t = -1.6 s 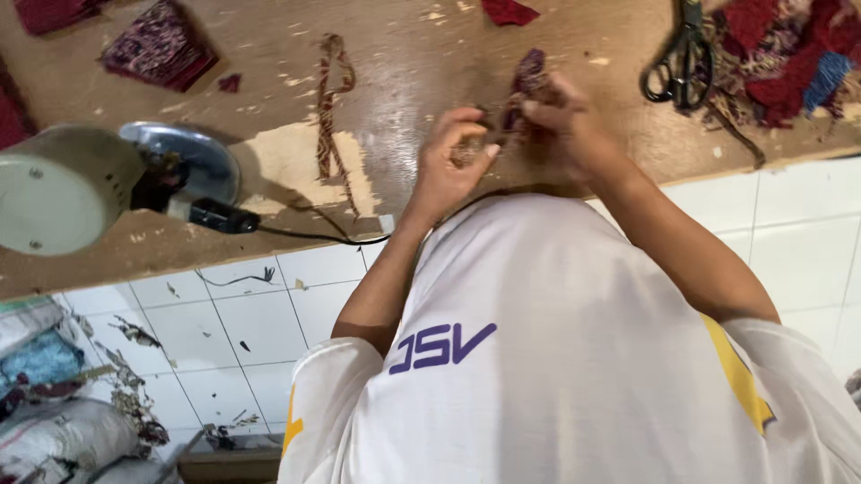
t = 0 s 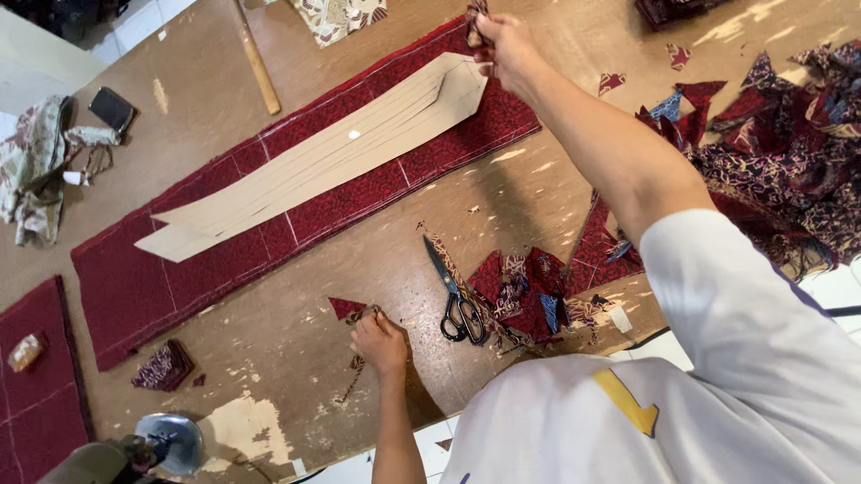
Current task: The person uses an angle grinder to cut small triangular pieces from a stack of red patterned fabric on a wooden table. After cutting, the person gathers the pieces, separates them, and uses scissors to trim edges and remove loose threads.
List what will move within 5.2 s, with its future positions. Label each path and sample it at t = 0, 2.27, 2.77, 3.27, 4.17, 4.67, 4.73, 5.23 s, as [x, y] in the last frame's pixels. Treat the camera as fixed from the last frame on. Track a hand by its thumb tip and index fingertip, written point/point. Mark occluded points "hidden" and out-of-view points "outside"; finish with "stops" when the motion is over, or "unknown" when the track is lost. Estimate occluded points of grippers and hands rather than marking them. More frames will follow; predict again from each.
crumpled brown patterned fabric strip: [361, 316] [355, 338] [359, 334] [343, 322] stops
stack of red pentagonal fabric pieces: [675, 11] hidden hidden hidden [376, 372] [366, 357] [366, 358] [361, 369]
black-handled scissors: [455, 296] [455, 296] [455, 296] [455, 296] [455, 296] [455, 296] [459, 297] [464, 315]
small heap of red and blue fabric scraps: [522, 296] [522, 296] [522, 296] [522, 296] [522, 296] [529, 282] [530, 278] [541, 296]
left hand: [381, 306]/[374, 308] [373, 333]/[364, 336] [368, 330]/[363, 329] [412, 307]/[380, 277] [375, 373]/[352, 355] [368, 359]/[348, 344] [368, 358]/[348, 343] [359, 371]/[343, 351]

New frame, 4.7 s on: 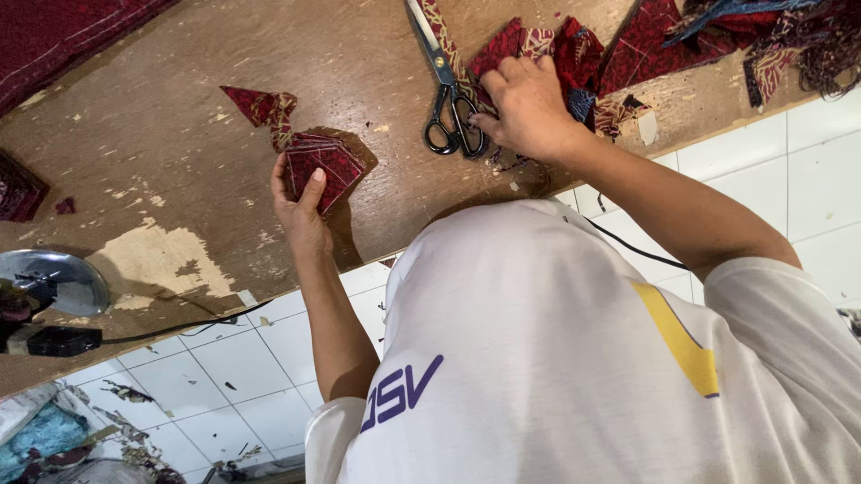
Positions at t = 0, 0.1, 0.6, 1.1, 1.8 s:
stack of red pentagonal fabric pieces: [323, 167] [324, 166] [313, 178] [300, 189] [305, 181]
black-handled scissors: [448, 89] [449, 85] [467, 107] stops
small heap of red and blue fabric scraps: [541, 70] [542, 65] [563, 87] stops
large angular red fabric offcut: [648, 48] [648, 48] [648, 48] [648, 48] [640, 67]
left hand: [321, 172]/[287, 152] [320, 171]/[286, 151] [310, 187]/[282, 162] [304, 194]/[274, 169] [303, 186]/[274, 163]
right hand: [481, 118]/[495, 94] [482, 109]/[491, 95] [611, 43]/[618, 42] [744, 15]/[741, 31] [665, 52]/[662, 63]

